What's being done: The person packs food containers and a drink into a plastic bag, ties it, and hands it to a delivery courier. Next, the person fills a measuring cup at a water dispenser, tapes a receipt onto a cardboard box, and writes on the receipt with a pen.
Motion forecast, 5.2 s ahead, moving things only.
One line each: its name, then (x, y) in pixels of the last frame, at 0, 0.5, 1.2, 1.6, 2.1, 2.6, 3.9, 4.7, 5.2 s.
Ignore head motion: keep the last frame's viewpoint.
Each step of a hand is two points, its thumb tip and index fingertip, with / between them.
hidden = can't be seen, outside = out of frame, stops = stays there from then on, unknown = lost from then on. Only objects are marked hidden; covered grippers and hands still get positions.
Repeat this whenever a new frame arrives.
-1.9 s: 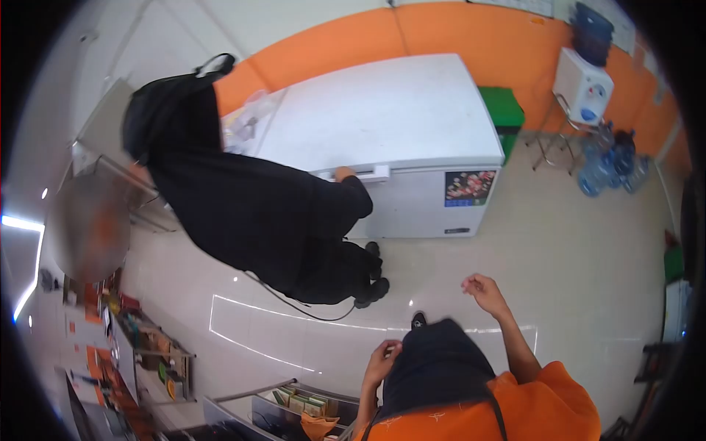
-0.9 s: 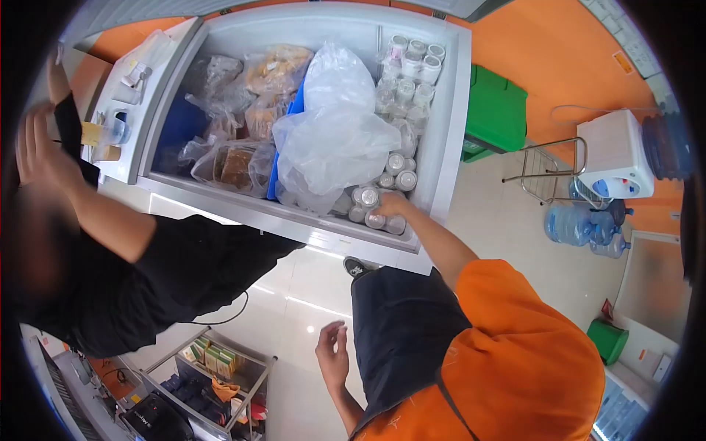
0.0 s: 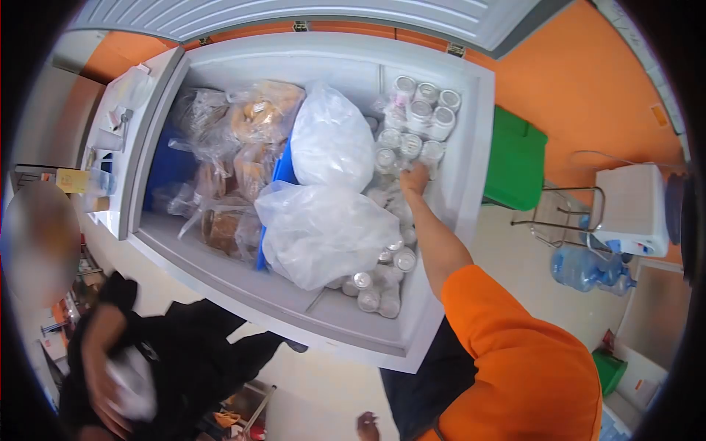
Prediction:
silver drink can: hidden hidden hidden hidden (400, 154) (409, 151) (131, 356) (70, 265) (69, 252)
left hand: (366, 414)/(367, 412) (407, 181)/(402, 168) (391, 151)/(390, 152) (383, 158)/(376, 156) (406, 160)/(372, 171) (408, 173)/(380, 181) (126, 355)/(131, 346) (66, 264)/(74, 261) (65, 250)/(74, 246)
right hand: (407, 166)/(412, 165) (399, 169)/(398, 160) (395, 149)/(396, 156) (387, 160)/(386, 156) (398, 151)/(394, 142) (410, 164)/(406, 145) (238, 272)/(241, 279) (99, 167)/(88, 163) (103, 176)/(100, 168)

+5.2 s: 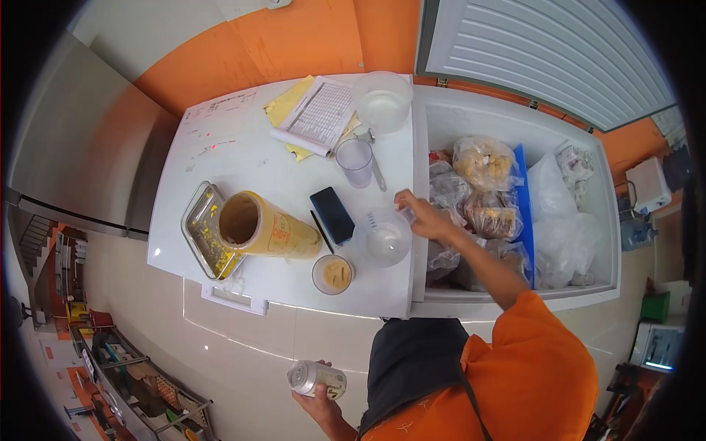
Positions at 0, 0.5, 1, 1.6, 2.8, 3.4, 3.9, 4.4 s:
silver drink can: (317, 380) (296, 371) (286, 381) (470, 356) (657, 271) (659, 213) (655, 209) (654, 210)
clear plastic measuring cup: (382, 236) (431, 120) (399, 87) (515, 117) (652, 269) (655, 213) stops
left hand: (321, 383)/(301, 365) (296, 373)/(281, 357) (292, 382)/(278, 370) (486, 362)/(447, 340) (670, 255)/(669, 248) (664, 197)/(656, 199) stops
right hand: (403, 219)/(397, 204) (466, 119)/(462, 102) (400, 57)/(400, 56) (540, 117)/(541, 112) (659, 277)/(657, 282) (659, 218)/(659, 223) (657, 213)/(656, 217) (657, 213)/(655, 216)

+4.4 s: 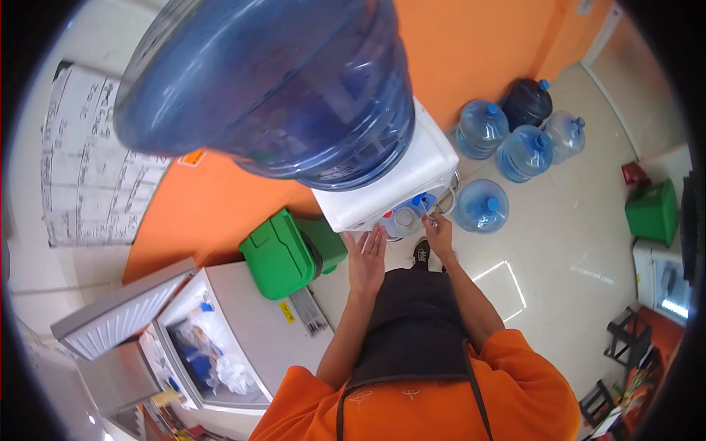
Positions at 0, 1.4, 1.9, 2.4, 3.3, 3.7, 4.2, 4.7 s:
white chest freezer lid: (124, 312) hidden (142, 378) (157, 377) (214, 372) stops

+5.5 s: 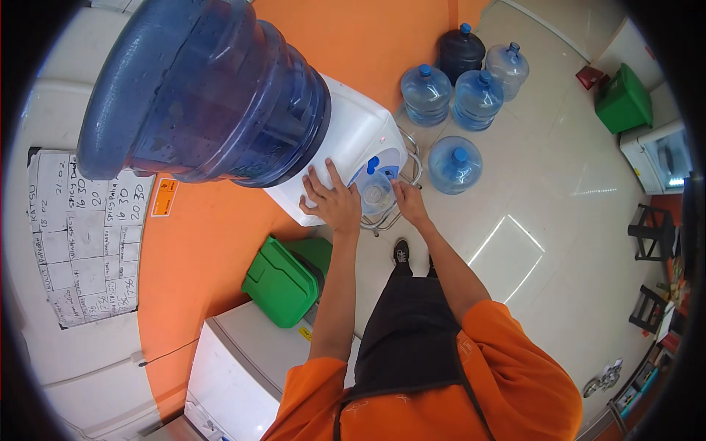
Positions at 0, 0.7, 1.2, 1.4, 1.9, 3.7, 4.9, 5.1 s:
right hand: (393, 181)/(398, 194) (393, 181)/(398, 195) (393, 181)/(398, 193) (393, 181)/(397, 194) (394, 182)/(400, 195) (262, 418)/(268, 417) (555, 434)/(553, 433) unknown

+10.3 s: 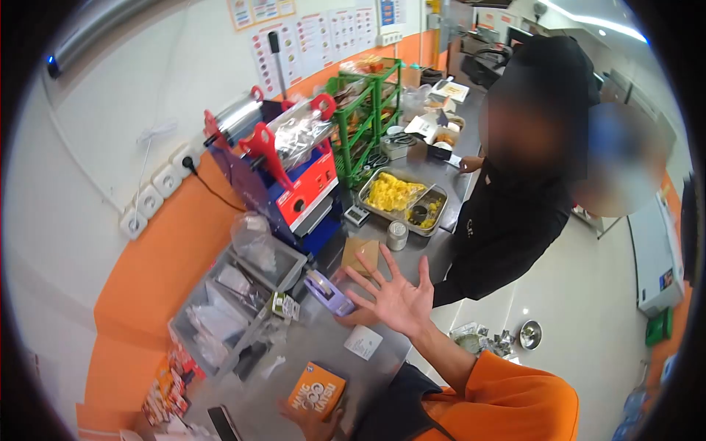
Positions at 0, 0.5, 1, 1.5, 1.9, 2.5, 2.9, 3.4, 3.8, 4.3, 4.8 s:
left hand: (322, 405)/(292, 396) (241, 410)/(244, 383) (339, 404)/(314, 387) (332, 405)/(316, 390) (327, 408)/(317, 396) (327, 413)/(319, 407) (326, 415)/(319, 409) (329, 407)/(327, 402) stops
right hand: (428, 257)/(383, 242) (418, 269)/(380, 264) (342, 296)/(344, 292) (345, 294)/(346, 299) (365, 301)/(363, 297) (320, 405)/(317, 390) (330, 398)/(333, 382) (332, 402)/(339, 386) (336, 405)/(339, 394) (335, 399)/(339, 383) (483, 116)/(491, 106)

